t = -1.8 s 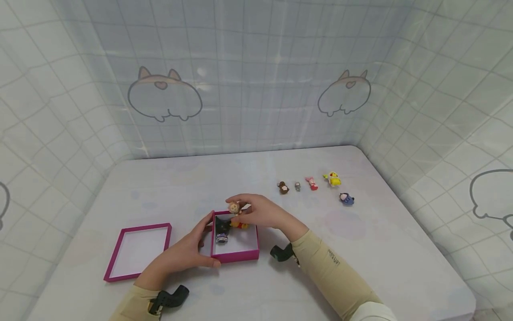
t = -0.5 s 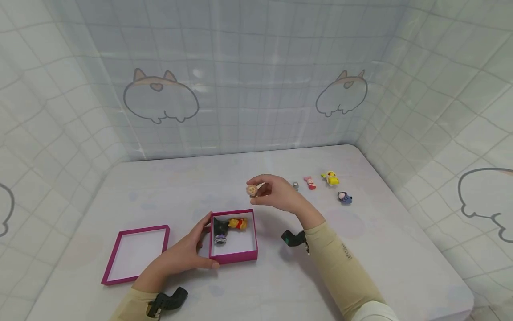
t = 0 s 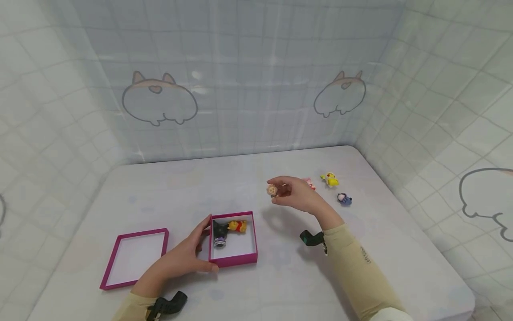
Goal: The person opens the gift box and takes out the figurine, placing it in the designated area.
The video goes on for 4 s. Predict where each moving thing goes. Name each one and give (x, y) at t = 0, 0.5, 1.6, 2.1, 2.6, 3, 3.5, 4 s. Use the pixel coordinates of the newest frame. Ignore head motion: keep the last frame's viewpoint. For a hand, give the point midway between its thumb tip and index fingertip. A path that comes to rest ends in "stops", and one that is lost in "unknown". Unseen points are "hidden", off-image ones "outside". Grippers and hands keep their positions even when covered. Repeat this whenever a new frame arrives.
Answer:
small tan round-headed figurine: (273, 191) (298, 195) (320, 198) (320, 201) stops
right hand: (259, 194) (286, 196) (308, 200) (311, 203) (314, 201) (309, 195) (285, 191) (242, 202)

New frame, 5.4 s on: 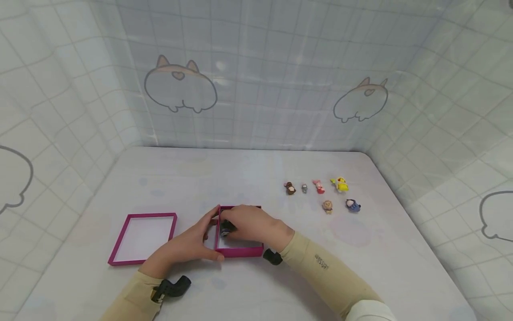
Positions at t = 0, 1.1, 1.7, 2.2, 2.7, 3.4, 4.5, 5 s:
black and purple Kuromi figurine: (228, 227) (233, 225) (240, 216) (253, 208) (274, 199) (296, 194) (308, 200) (311, 205)
right hand: (214, 234) (219, 225) (228, 220) (239, 210) (260, 202) (282, 197) (296, 202) (300, 206)

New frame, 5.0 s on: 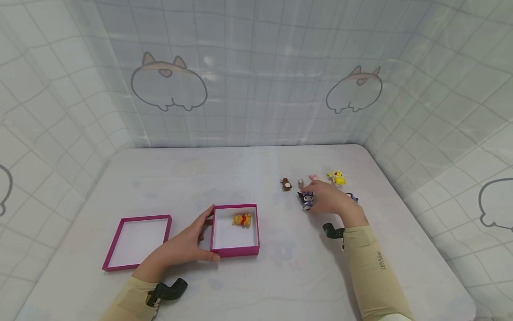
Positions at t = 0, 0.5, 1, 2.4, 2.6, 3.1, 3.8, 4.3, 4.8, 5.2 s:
right hand: (296, 202) (298, 201) (299, 202) (295, 188) (281, 192) (235, 211) (221, 224) (218, 225) (222, 228) (222, 229)

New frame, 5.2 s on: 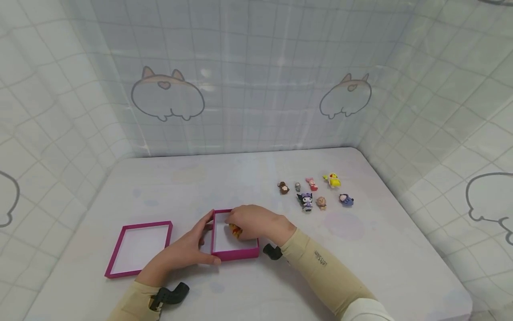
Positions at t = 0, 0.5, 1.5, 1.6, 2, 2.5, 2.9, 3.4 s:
Winnie the Pooh figurine: (236, 230) (235, 225) (239, 215) (241, 211) (257, 203) (276, 200) (283, 203) (283, 206)
right hand: (223, 233) (219, 230) (223, 217) (225, 214) (242, 206) (262, 202) (268, 205) (269, 208)

